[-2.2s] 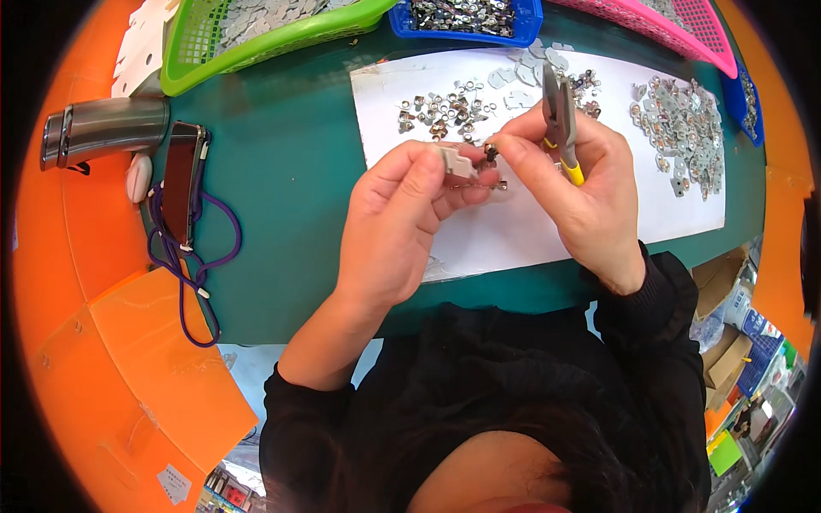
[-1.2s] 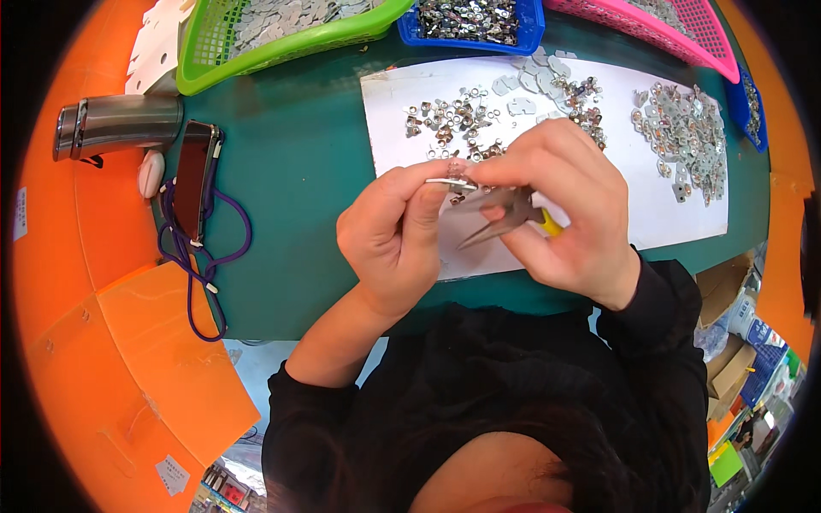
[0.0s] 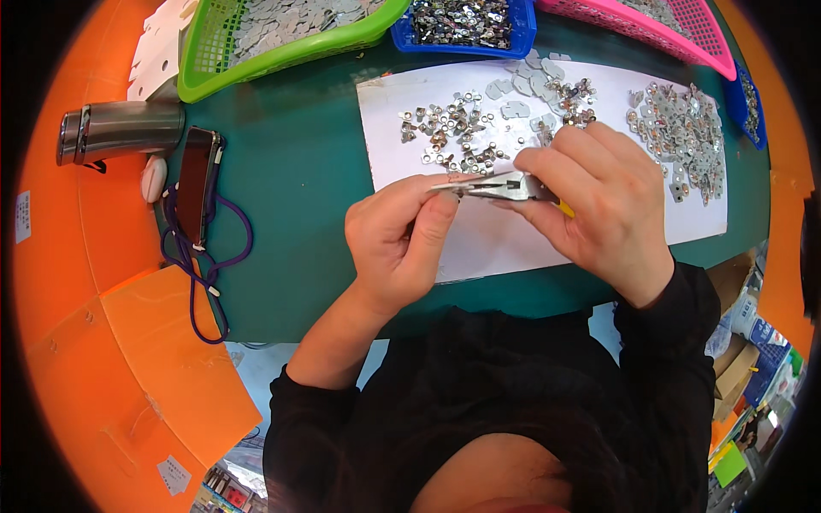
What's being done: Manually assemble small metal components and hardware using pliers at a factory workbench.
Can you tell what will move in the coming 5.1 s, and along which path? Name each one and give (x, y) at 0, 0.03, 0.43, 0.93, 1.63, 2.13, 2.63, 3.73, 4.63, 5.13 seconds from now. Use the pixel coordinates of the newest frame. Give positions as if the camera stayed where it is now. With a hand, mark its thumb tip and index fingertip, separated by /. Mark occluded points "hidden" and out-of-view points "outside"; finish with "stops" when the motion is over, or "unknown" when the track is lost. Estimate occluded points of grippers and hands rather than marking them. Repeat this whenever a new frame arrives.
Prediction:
yellow-handled needle-nose pliers: (523, 187) (522, 184) (542, 188) (516, 223) (527, 204) (505, 195) (504, 197) (678, 137) (559, 121) (569, 186)
small flat gray plate: (449, 187) (449, 185) (440, 179) (447, 201) (423, 174) (436, 182) (434, 183) (655, 103) hidden hidden
small shiny metal clip: (460, 190) (460, 188) (452, 184) (458, 203) (436, 178) (448, 186) (448, 187) (657, 106) hidden hidden
left hand: (456, 196)/(462, 179) (453, 195)/(461, 179) (440, 180)/(451, 178) (451, 197)/(461, 198) (423, 175)/(436, 189) (432, 181)/(445, 199) (431, 181)/(441, 197) (397, 150)/(446, 172) (431, 165)/(467, 156) (402, 128)/(469, 120)
right hand: (529, 203)/(535, 166) (531, 202)/(537, 166) (532, 212)/(549, 192) (515, 204)/(527, 277) (536, 207)/(548, 218) (521, 201)/(533, 207) (520, 197)/(532, 211) (683, 147)/(677, 157) (562, 130)/(566, 110) (559, 181)/(538, 162)

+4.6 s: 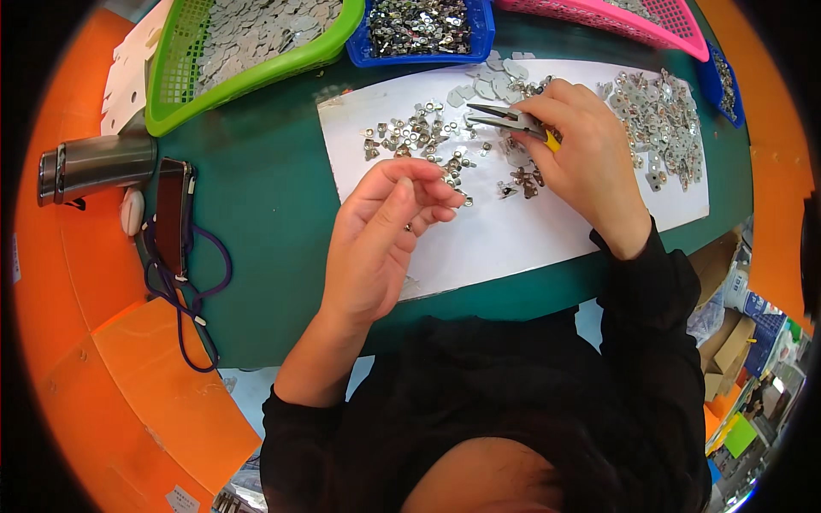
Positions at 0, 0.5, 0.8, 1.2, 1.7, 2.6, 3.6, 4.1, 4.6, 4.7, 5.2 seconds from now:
yellow-handled needle-nose pliers: (525, 122) (538, 190) (453, 245) (553, 250) (617, 178) (601, 171) (587, 178) (610, 183) (622, 166) (622, 167) (560, 183)
small flat gray plate: hidden hidden hidden hidden hidden hidden hidden hidden (504, 140) (510, 137) (516, 172)
small shiny metal clip: (408, 227) (423, 221) (420, 227) (493, 215) (561, 150) (542, 145) (533, 158) (549, 156) (567, 144) (567, 145) (521, 156)
bunch of flat gray plates: (496, 80) (496, 80) (496, 80) (496, 80) (496, 80) (496, 80) (517, 111) (514, 129) stops
left hand: (394, 184)/(431, 169) (362, 149)/(429, 132) (340, 148)/(425, 122) (420, 122)/(442, 101) (454, 108)/(443, 93) (466, 112)/(451, 101) (520, 113)/(529, 70) (485, 131)/(496, 96) (501, 146)/(489, 128) (505, 146)/(494, 130) (514, 174)/(504, 133)
right hand: (528, 131)/(531, 110) (527, 185)/(503, 169) (469, 229)/(435, 220) (506, 218)/(504, 202) (558, 158)/(570, 149) (548, 153)/(552, 139) (540, 160)/(543, 147) (551, 162)/(557, 150) (568, 148)/(573, 141) (568, 148)/(571, 141) (542, 174)/(539, 153)

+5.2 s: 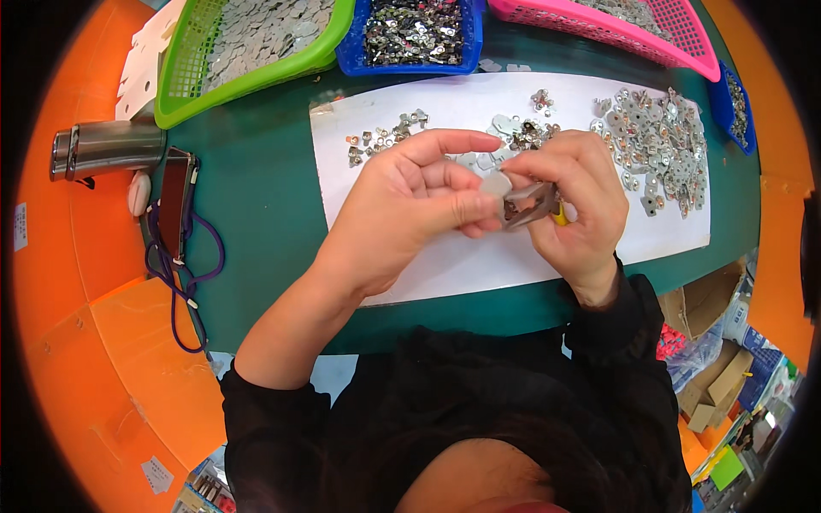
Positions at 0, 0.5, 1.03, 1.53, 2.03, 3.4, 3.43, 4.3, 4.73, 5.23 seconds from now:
yellow-handled needle-nose pliers: (541, 201) (549, 239) (597, 245) (579, 215) (537, 219) (489, 219) (489, 219) (498, 234) (502, 240) (506, 242)
small flat gray plate: (494, 187) (496, 231) (521, 229) (516, 212) (473, 227) (430, 235) (430, 235) (432, 249) (437, 252) (445, 257)
small shiny metal clip: (503, 171) (496, 216) (531, 220) (517, 197) (473, 220) (436, 231) (436, 231) (438, 245) (440, 248) (451, 257)
left hand: (489, 189)/(487, 146) (490, 243)/(492, 187) (515, 242)/(518, 209) (507, 223)/(511, 200) (445, 227)/(451, 215) (416, 235)/(423, 210) (415, 235)/(423, 211) (421, 248)/(405, 260) (422, 255)/(394, 289) (425, 256)/(401, 291)
right hand: (525, 190)/(519, 169) (516, 223)/(510, 206) (528, 212)/(540, 205) (516, 196)/(523, 192) (475, 235)/(465, 211) (517, 216)/(478, 167) (520, 217)/(477, 167) (528, 241)/(486, 181) (537, 246)/(494, 191) (540, 228)/(505, 190)

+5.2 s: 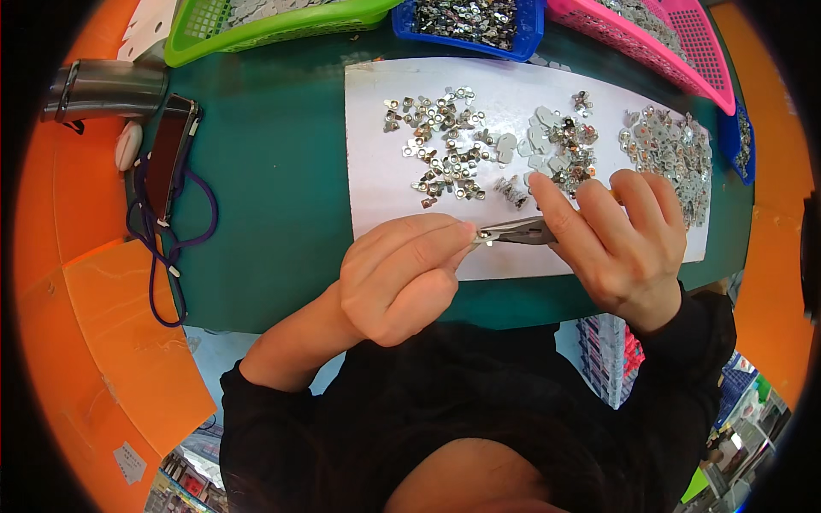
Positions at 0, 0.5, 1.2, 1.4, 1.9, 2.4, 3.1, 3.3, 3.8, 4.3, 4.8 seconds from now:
yellow-handled needle-nose pliers: (541, 231) (547, 226) (570, 254) (554, 252) (556, 253) (544, 229) (544, 228) (548, 241) (573, 228) (538, 243) (503, 278)
small flat gray plate: (481, 239) (489, 232) (492, 248) (490, 246) (491, 245) (487, 229) (483, 224) (482, 222) (462, 204) stops
small shiny metal clip: (488, 240) (493, 234) (493, 248) (494, 244) (496, 248) (494, 227) (492, 212) (495, 211) (517, 184) (495, 190) (482, 209)
left hand: (456, 236)/(433, 270) (454, 228)/(465, 212) (457, 244)/(463, 229) (456, 249)/(457, 235) (456, 247)/(456, 240) (465, 232)/(463, 225) (467, 225)/(470, 230) (460, 225)/(470, 227) (445, 212)/(445, 215) (451, 212)/(434, 209) (440, 220)/(454, 179)
right hand: (572, 222)/(551, 179) (575, 223)/(556, 175) (501, 272)/(518, 234) (496, 258)/(504, 228) (505, 254)/(501, 230) (511, 241)/(497, 219) (495, 230)/(489, 202) (497, 232)/(494, 210) (524, 198)/(526, 187) (510, 201)/(515, 190) (501, 223)/(500, 204)

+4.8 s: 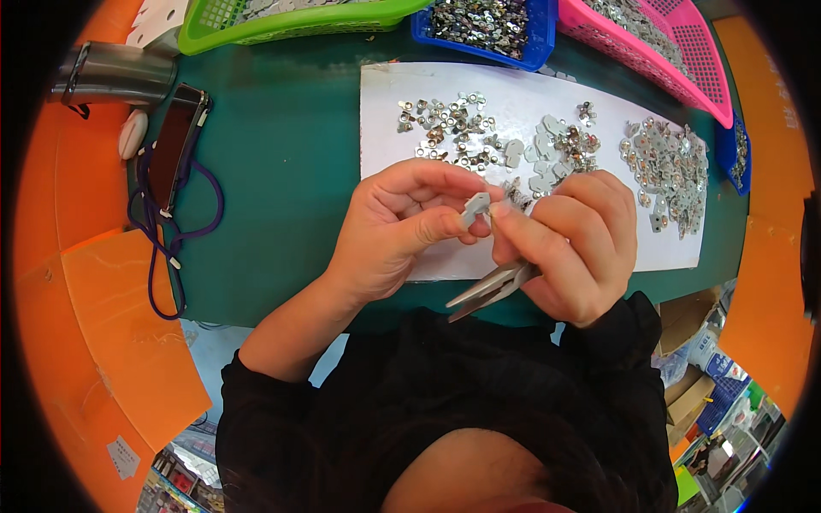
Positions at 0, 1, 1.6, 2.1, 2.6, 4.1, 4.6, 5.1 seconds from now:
yellow-handled needle-nose pliers: (509, 276) (482, 266) (538, 262) (530, 230) (531, 234) (536, 218) stops
small flat gray plate: (475, 209) (469, 195) (480, 219) (452, 186) (466, 212) (470, 220) (477, 223) (470, 217)
small shiny metal clip: (490, 209) hidden (488, 221) (464, 192) (477, 214) (480, 226) stops
left hand: (453, 218)/(464, 180) (462, 214)/(457, 179) (466, 223)/(489, 202) (447, 193)/(458, 193) (452, 214)/(460, 206) (464, 221)/(462, 220) (469, 223)/(470, 215) (465, 217)/(457, 216)
right hand: (506, 224)/(510, 205) (489, 233)/(488, 202) (489, 230)/(495, 203) (532, 229)/(528, 223) (528, 210)/(533, 266) (547, 215)/(557, 210) (551, 220)/(565, 210) (555, 210)/(574, 197)

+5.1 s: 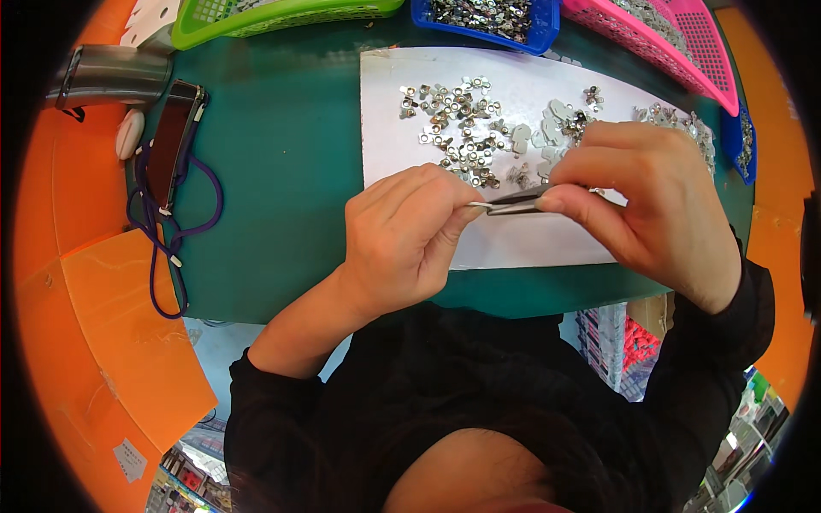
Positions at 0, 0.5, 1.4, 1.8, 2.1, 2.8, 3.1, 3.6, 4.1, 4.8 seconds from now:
yellow-handled needle-nose pliers: (544, 199) (544, 200) (510, 196) (527, 187) (517, 214) (511, 202) (518, 191) (503, 190) (493, 186) (495, 186)
small flat gray plate: (478, 205) (482, 210) (445, 180) (445, 171) (444, 184) (442, 183) (437, 170) (436, 171) (423, 166) (421, 169)
small shiny metal clip: (490, 208) (493, 212) (463, 186) (464, 178) (460, 191) (455, 191) (455, 176) (455, 175) (444, 169) (443, 170)
left hand: (473, 205)/(465, 204) (478, 208)/(468, 209) (446, 181)/(445, 188) (432, 164)/(444, 181) (443, 182)/(442, 189) (443, 188)/(441, 197) (435, 175)/(440, 185) (438, 174)/(441, 181) (427, 172)/(437, 179) (425, 174)/(434, 179)
right hand: (565, 198)/(585, 183) (564, 203)/(586, 186) (522, 197)/(525, 192) (536, 177)/(543, 168) (517, 185)/(513, 250) (516, 198)/(527, 212) (534, 187)/(537, 184) (515, 189)/(516, 190) (501, 184)/(505, 188) (503, 182)/(508, 187)

